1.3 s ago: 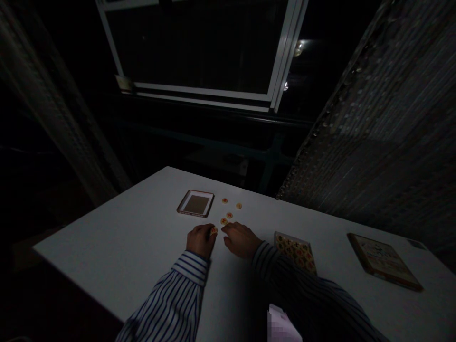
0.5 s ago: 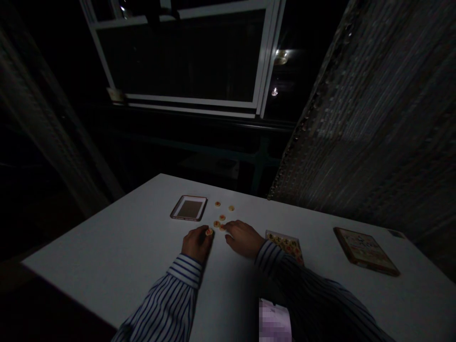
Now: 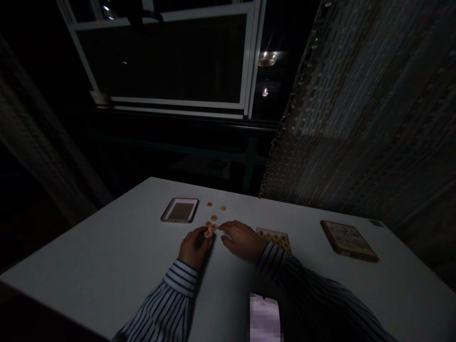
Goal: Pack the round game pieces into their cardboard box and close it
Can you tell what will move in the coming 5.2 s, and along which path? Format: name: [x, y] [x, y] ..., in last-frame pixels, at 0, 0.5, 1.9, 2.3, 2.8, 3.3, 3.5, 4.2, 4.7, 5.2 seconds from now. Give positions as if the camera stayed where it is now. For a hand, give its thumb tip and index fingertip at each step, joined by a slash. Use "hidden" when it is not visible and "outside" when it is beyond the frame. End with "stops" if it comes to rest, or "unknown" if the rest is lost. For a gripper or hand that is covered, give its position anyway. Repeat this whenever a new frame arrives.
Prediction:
round wooden game piece with red character: [208, 234] [223, 235] [252, 235] [257, 235] [265, 233] [265, 231] [266, 232] [264, 233] [269, 231] [271, 233]
left hand: [210, 236]/[208, 229] [224, 239]/[222, 230] [252, 239]/[251, 231] [258, 237]/[257, 230] [265, 238]/[266, 229] [263, 235]/[263, 231] [264, 234]/[264, 231] [262, 233]/[263, 231] [254, 237]/[254, 234] [254, 240]/[255, 237]
right hand: [223, 237]/[217, 228] [238, 237]/[232, 227] [268, 233]/[260, 228] [267, 235]/[261, 232] [269, 233]/[264, 231] [270, 231]/[265, 229] [270, 232]/[264, 230] [265, 235]/[261, 230] [270, 235]/[267, 228] [271, 237]/[268, 231]

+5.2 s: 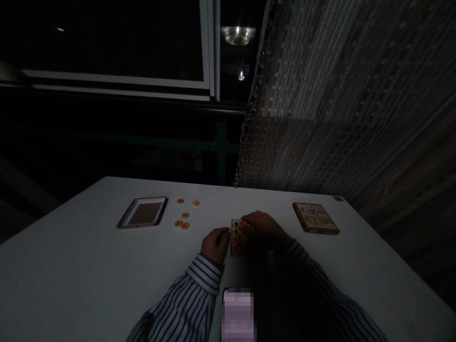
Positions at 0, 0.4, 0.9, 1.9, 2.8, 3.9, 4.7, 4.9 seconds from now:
left hand: [227, 233]/[229, 229] [228, 233]/[230, 230] [228, 233]/[230, 231] [228, 233]/[230, 231] [228, 233]/[230, 231] [227, 234]/[230, 230] [214, 230]/[216, 228] [198, 227]/[198, 223]
right hand: [244, 227]/[242, 221] [245, 227]/[243, 223] [246, 230]/[243, 224] [247, 233]/[246, 229] [247, 232]/[247, 230] [249, 223]/[247, 222] [236, 219]/[236, 219] [228, 219]/[227, 219]

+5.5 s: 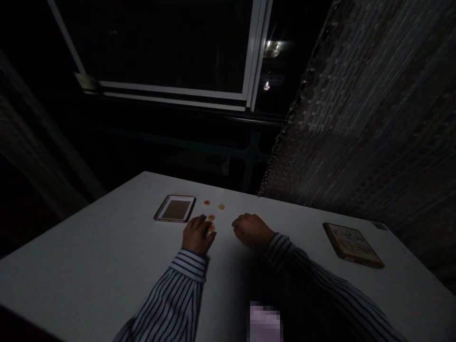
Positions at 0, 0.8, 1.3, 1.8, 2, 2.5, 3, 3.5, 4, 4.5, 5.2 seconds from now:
round wooden game piece with red character: [212, 228] [212, 229] [213, 228] [216, 228] [219, 229] [225, 235] [232, 241] [239, 249] [241, 251] [242, 251] [249, 248]
left hand: [214, 233]/[211, 223] [214, 231]/[212, 223] [215, 231]/[213, 224] [219, 232]/[217, 224] [222, 234]/[220, 224] [228, 240]/[226, 229] [235, 246]/[233, 234] [242, 256]/[240, 243] [244, 258]/[243, 245] [246, 258]/[243, 245] [252, 254]/[251, 242]
right hand: [237, 229]/[234, 228] [231, 232]/[227, 227] [233, 233]/[230, 227] [239, 234]/[236, 227] [242, 235]/[237, 228] [247, 243]/[242, 234] [255, 253]/[249, 241] [262, 274]/[254, 261] [260, 315]/[252, 292] unknown

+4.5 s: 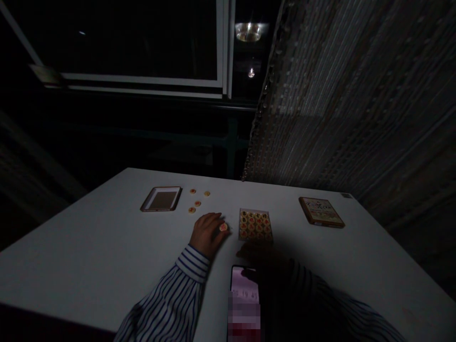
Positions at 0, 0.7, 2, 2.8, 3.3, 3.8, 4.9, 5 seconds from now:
round wooden game piece with red character: [224, 227] [230, 224] [242, 215] stops
left hand: [227, 232]/[225, 222] [233, 228]/[232, 218] [244, 218]/[243, 212] [246, 220]/[244, 214] [241, 217]/[243, 213] [242, 216]/[243, 214] [240, 213]/[239, 213] [240, 213]/[239, 213]

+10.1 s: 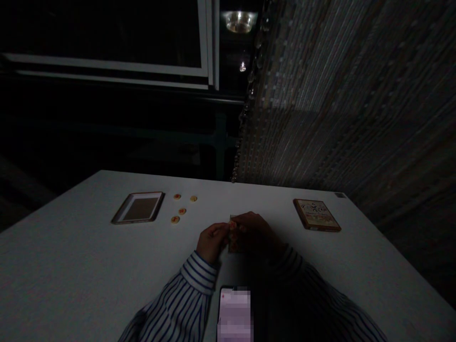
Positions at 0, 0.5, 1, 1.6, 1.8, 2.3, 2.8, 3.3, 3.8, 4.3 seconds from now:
right hand: [233, 229]/[233, 229] [240, 222]/[236, 215] [237, 225]/[235, 221] [235, 225]/[238, 225] [236, 225]/[239, 226] [236, 226]/[238, 227] [236, 227]/[239, 227] [236, 228]/[239, 228] [243, 228]/[246, 228] [244, 231]/[248, 230]

